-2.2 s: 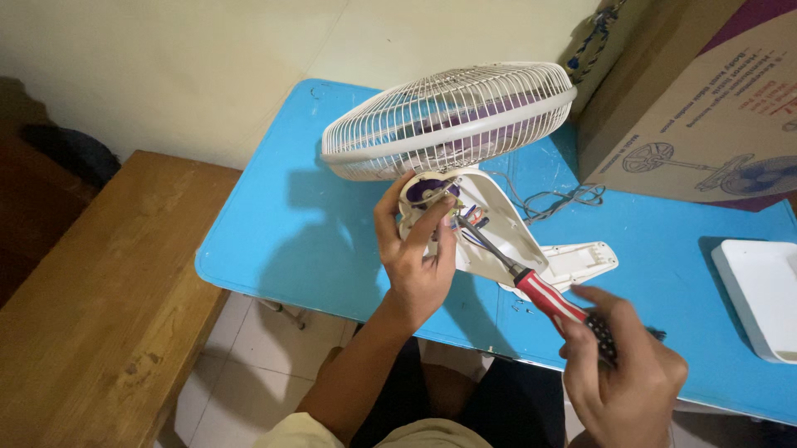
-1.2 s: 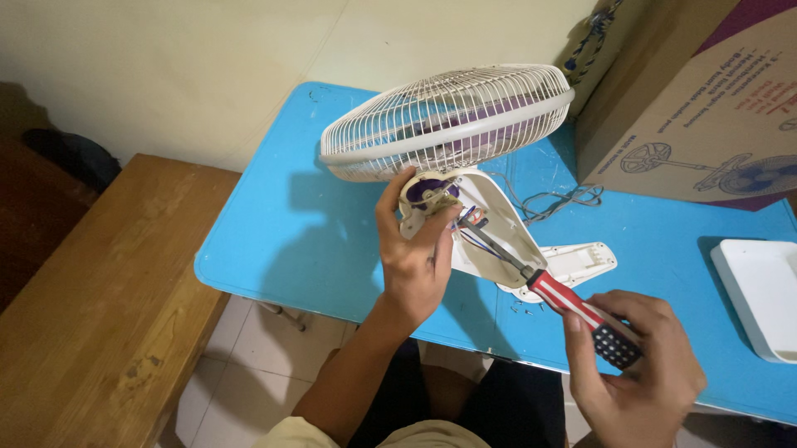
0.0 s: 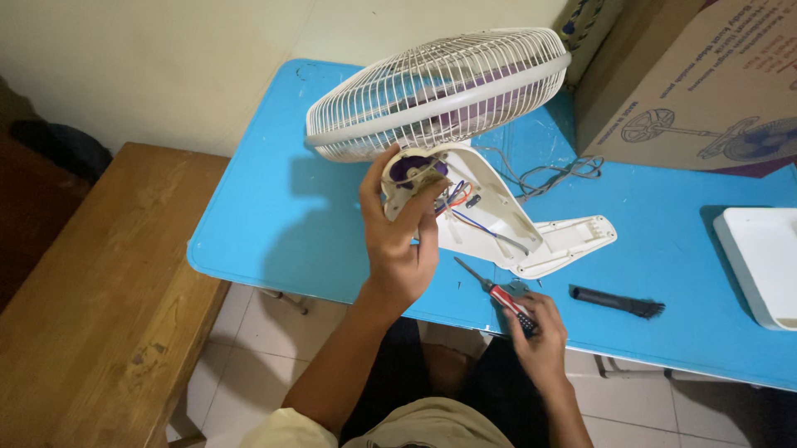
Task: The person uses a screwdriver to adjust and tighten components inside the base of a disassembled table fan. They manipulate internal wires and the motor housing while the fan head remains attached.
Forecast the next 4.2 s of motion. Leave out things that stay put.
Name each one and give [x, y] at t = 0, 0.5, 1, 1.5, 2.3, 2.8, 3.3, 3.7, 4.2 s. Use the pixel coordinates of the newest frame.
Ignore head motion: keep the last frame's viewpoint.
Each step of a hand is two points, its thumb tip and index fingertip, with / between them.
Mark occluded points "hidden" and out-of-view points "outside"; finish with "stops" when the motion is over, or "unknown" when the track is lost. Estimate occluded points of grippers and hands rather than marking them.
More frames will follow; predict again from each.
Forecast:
screwdriver with stars-and-stripes handle: [498, 295] [493, 291] [491, 292] [446, 288] stops
left hand: [425, 205]/[444, 182] [427, 204]/[442, 183] [433, 205]/[443, 181] [433, 207]/[444, 180] [439, 209]/[446, 186] [441, 206]/[427, 185] [434, 200]/[422, 186] [441, 200]/[422, 187] [441, 202]/[424, 191]
right hand: [507, 310]/[516, 298] [503, 310]/[514, 299] [500, 315]/[513, 299] [505, 267]/[516, 248] [451, 208]/[461, 194] [450, 203]/[462, 196] [449, 202]/[460, 195] [449, 209]/[461, 200] [447, 212]/[461, 191]

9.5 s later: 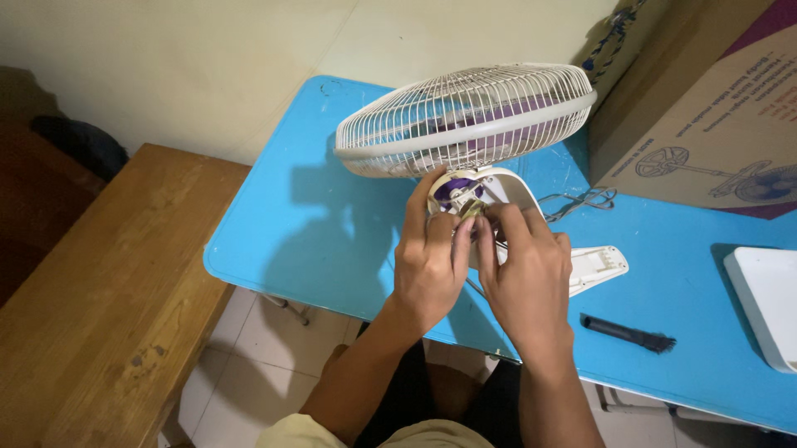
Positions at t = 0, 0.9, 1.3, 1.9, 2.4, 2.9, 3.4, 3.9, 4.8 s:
small yellow circuit board with wires: [471, 209] [479, 228] [485, 234] [501, 259] [521, 275] [498, 275] [489, 255] [485, 246] [480, 247]
left hand: [469, 218]/[455, 216] [469, 230]/[459, 223] [481, 242]/[467, 234] [502, 282]/[472, 232] [476, 265]/[452, 240] [460, 259]/[462, 241] [454, 254]/[466, 244] [456, 255]/[456, 237] [459, 258]/[441, 234]
right hand: [480, 222]/[491, 215] [507, 244]/[517, 239] [518, 243]/[518, 226] [523, 263]/[531, 250] [536, 277]/[547, 268] [512, 284]/[520, 272] [545, 281]/[547, 269] [542, 290]/[559, 281] [473, 320]/[472, 311]

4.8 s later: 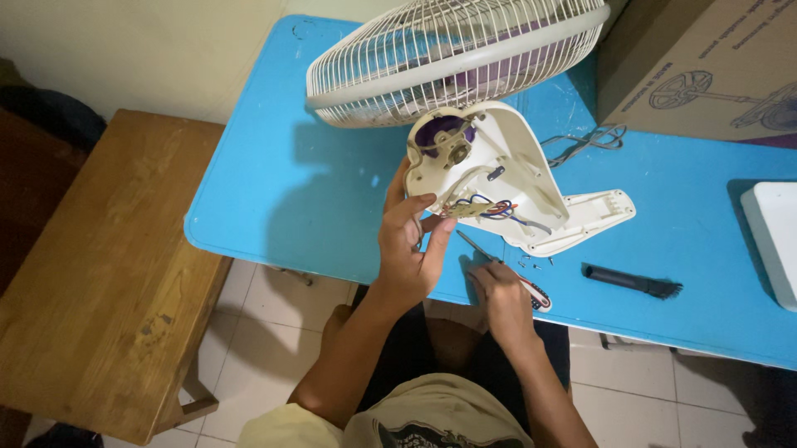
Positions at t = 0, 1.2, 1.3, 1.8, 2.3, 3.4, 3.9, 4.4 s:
screwdriver with stars-and-stripes handle: [506, 270] [532, 280] [559, 292] [628, 280] [547, 242] [611, 193] [567, 130] [543, 109]
left hand: [451, 219]/[428, 194] [454, 221]/[426, 189] [454, 222]/[427, 180] [432, 202]/[438, 146] [433, 198]/[427, 134] [426, 188]/[446, 140] [423, 195]/[442, 138] [422, 197]/[443, 144]
right hand: [474, 280]/[472, 271] [538, 294]/[544, 280] [568, 308]/[572, 290] [626, 299]/[640, 272] [565, 246]/[574, 214] [566, 206]/[575, 191] [493, 160]/[542, 145] [476, 144]/[530, 125]

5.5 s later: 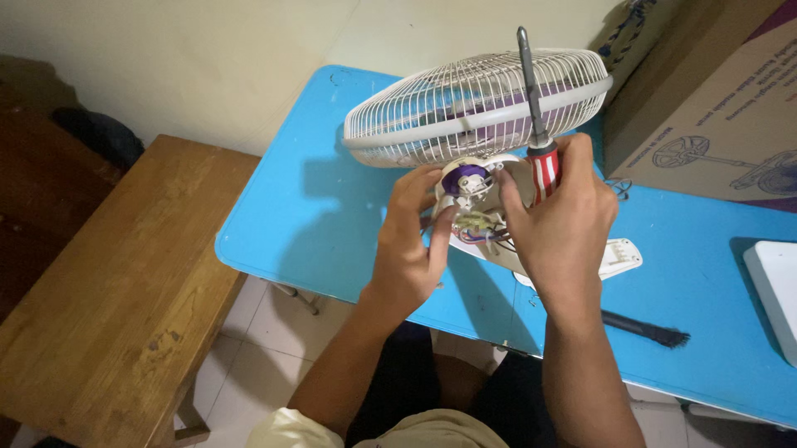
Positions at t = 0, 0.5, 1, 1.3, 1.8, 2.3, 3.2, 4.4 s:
screwdriver with stars-and-stripes handle: [542, 147] [536, 153] [528, 169] [524, 171] [530, 173] [523, 170] [529, 179] [530, 198]
left hand: [452, 210]/[437, 171] [442, 217]/[449, 191] [451, 217]/[454, 193] [448, 213]/[446, 198] [441, 209]/[441, 195] [446, 207]/[442, 196] [458, 210]/[446, 189] [457, 231]/[453, 211]
right hand: [497, 172]/[545, 156] [494, 175]/[540, 161] [485, 200]/[529, 171] [477, 202]/[524, 173] [483, 194]/[526, 175] [468, 210]/[524, 174] [472, 210]/[531, 174] [484, 216]/[516, 204]

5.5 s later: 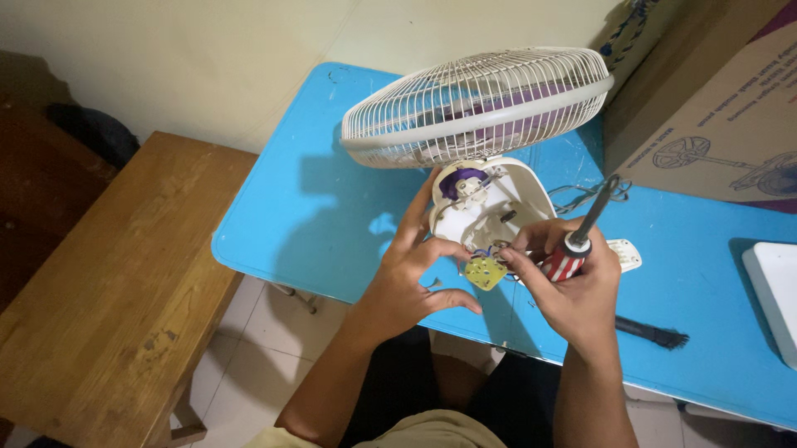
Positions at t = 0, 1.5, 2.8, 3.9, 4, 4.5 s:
screwdriver with stars-and-stripes handle: [575, 244] [537, 194] [530, 203] [524, 206] stops
small yellow circuit board with wires: [484, 271] [475, 245] stops
left hand: [482, 309]/[464, 257] [463, 248]/[469, 217] [465, 252]/[455, 212] [461, 250]/[466, 214] stops
right hand: [507, 253]/[547, 248] [483, 198]/[520, 197] [473, 210]/[510, 199] stops

